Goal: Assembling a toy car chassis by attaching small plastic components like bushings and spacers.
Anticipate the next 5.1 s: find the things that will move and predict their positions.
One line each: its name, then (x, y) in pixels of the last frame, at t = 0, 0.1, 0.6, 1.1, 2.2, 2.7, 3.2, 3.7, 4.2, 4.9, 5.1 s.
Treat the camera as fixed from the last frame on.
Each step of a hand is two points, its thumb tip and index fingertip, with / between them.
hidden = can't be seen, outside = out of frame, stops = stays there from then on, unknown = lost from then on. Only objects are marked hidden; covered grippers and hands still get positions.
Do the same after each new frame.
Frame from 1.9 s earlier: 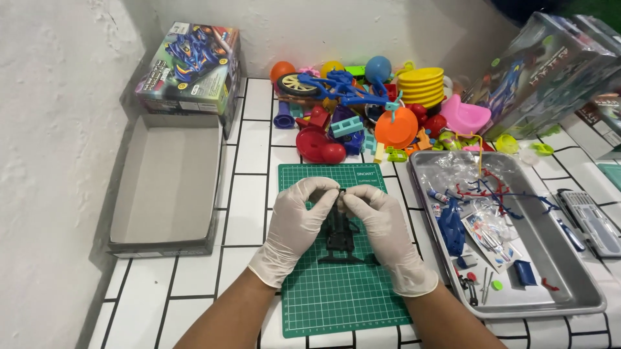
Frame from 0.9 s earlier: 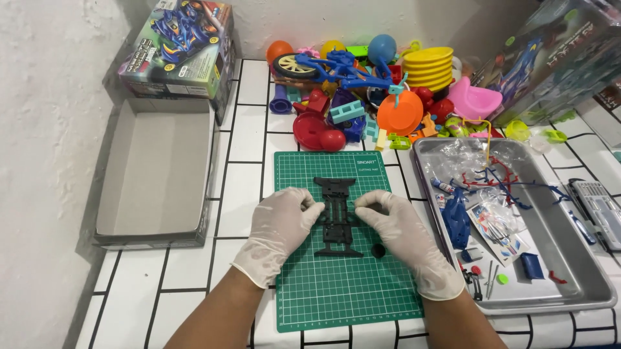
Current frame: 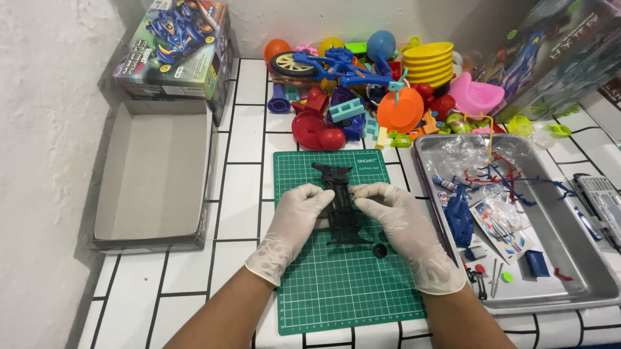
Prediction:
black toy car chassis: (341, 205) (340, 203) (334, 199) (334, 196) (336, 197) (338, 199) (338, 197) (334, 194) (336, 188) (340, 192) (339, 192)
small metal contact piece: (351, 196) (351, 196) hidden hidden (337, 212) (340, 216) (336, 210) (337, 206) (338, 201) hidden hidden
left hand: (336, 194)/(331, 204) (340, 195)/(331, 200) (335, 194)/(327, 181) (334, 195)/(328, 182) (338, 196)/(329, 182) (337, 197)/(330, 184) (338, 193)/(333, 179) (329, 185)/(330, 178) (334, 204)/(343, 174) (330, 201)/(340, 180) (329, 202)/(337, 178)
right hand: (354, 201)/(354, 196) (354, 202)/(352, 196) (348, 212)/(347, 207) (347, 215)/(347, 213) (346, 215)/(346, 215) (347, 219)/(348, 205) (348, 212)/(346, 191) (338, 222)/(352, 172) (336, 230)/(349, 180) (329, 236)/(336, 207) (328, 235)/(334, 203)

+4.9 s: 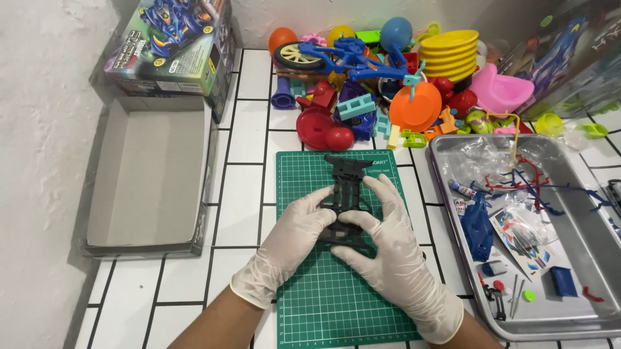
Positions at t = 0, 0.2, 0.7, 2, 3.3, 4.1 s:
black toy car chassis: (346, 199) (346, 199) (347, 198) (340, 197) (334, 211) (339, 220)
small metal contact piece: hidden hidden hidden (340, 216) (334, 228) (335, 235)
left hand: (335, 211)/(347, 186) (334, 212)/(344, 184) (334, 210)/(347, 183) (329, 202)/(341, 188) (328, 204)/(327, 217) (331, 215)/(326, 219)
right hand: (333, 249)/(341, 218) (332, 248)/(339, 214) (333, 246)/(342, 212) (338, 250)/(358, 189) (520, 265)/(509, 266) (495, 275)/(493, 259)

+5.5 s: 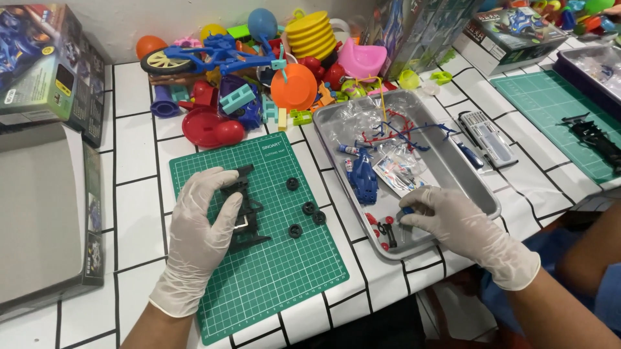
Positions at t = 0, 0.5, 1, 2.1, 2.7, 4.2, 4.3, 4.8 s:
small silver motor with blue cap: (406, 213) (403, 217) (401, 218) (412, 215) (400, 203) (328, 235) (329, 239) (310, 253)
left hand: (240, 194)/(235, 177) (239, 193)/(237, 179) (238, 195)/(236, 180) (238, 203)/(239, 186) (235, 202)/(235, 187) (296, 249)/(296, 241) (300, 252)/(298, 244) (295, 254)/(299, 242)
right hand: (400, 220)/(397, 206) (402, 221)/(400, 208) (400, 223)/(400, 212) (410, 223)/(400, 217) (386, 208)/(392, 216) (331, 245)/(324, 228) (332, 249)/(323, 234) (315, 260)/(305, 247)

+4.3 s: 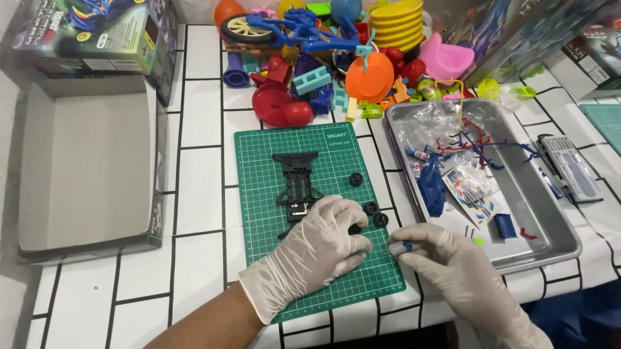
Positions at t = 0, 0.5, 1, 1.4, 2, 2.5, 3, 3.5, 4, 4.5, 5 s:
small silver motor with blue cap: (400, 247) (378, 258) (369, 254) (371, 257) hidden hidden hidden (366, 257) (371, 257) (374, 252) (378, 246)
left hand: (368, 255)/(367, 246) (359, 255)/(366, 244) (358, 226)/(357, 220) (364, 253)/(358, 245) (374, 255)/(353, 249) (373, 259)/(364, 246) (371, 258)/(364, 244) (362, 254)/(359, 246) (368, 266)/(359, 245) (369, 252)/(358, 250) (374, 250)/(380, 223)
right hand: (400, 258)/(390, 240) (380, 266)/(370, 250) (373, 260)/(362, 244) (370, 263)/(362, 245) (372, 265)/(361, 245) (373, 254)/(367, 254) (371, 255)/(367, 256) (365, 256)/(358, 266) (368, 256)/(363, 265) (366, 258)/(359, 263) (383, 244)/(365, 249)

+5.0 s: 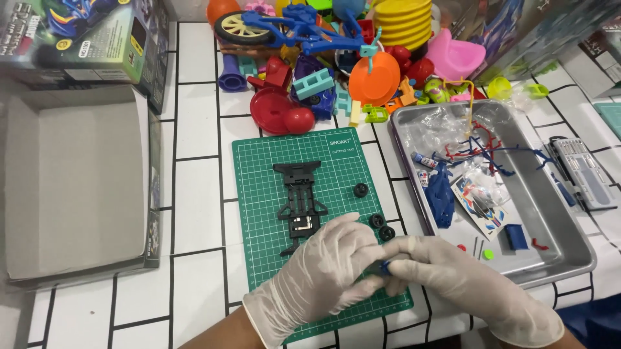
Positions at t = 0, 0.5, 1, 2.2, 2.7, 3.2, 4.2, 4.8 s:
small silver motor with blue cap: (383, 267) (389, 261) (375, 270) (386, 282) (384, 269) (377, 271) (396, 286) (306, 185)
tiny white pinion gear: hidden (376, 270) hidden (386, 280) (368, 274) (375, 278) (392, 288) hidden
left hand: (380, 275)/(386, 246) (368, 284)/(375, 257) (355, 281)/(363, 268) (344, 300)/(351, 247) (324, 280)/(339, 239) (313, 269)/(331, 229) (301, 246)/(317, 212) (286, 210)/(288, 175)
right hand: (389, 266)/(369, 267) (401, 247)/(383, 265) (391, 270)/(354, 255) (392, 273)/(381, 291) (380, 275)/(370, 268) (378, 281)/(388, 289) (407, 284)/(384, 289) (297, 191)/(298, 162)

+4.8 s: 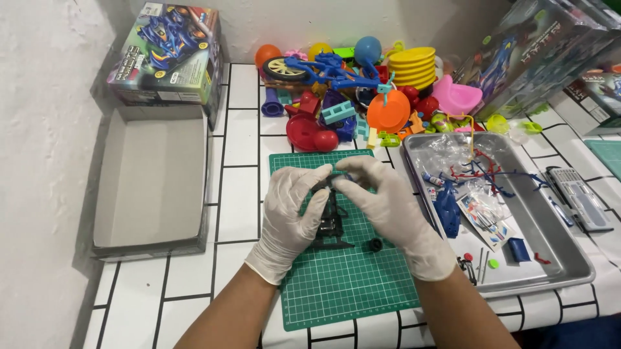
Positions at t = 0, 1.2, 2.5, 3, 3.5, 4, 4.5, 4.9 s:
small silver motor with blue cap: (340, 179) (337, 179) (356, 175) (359, 174) (354, 175) (326, 216) (322, 223) (321, 223)
left hand: (327, 190)/(330, 165) (335, 184)/(328, 170) (309, 170)/(308, 159) (306, 167)/(310, 163) (286, 160)/(305, 162) (291, 165)/(309, 157) (289, 164)/(308, 157) (295, 164)/(307, 158)
right hand: (333, 183)/(333, 161) (330, 193)/(331, 173) (360, 178)/(346, 167) (368, 178)/(348, 166) (362, 178)/(343, 165) (333, 221)/(326, 210) (327, 226)/(323, 219) (326, 227)/(324, 219)

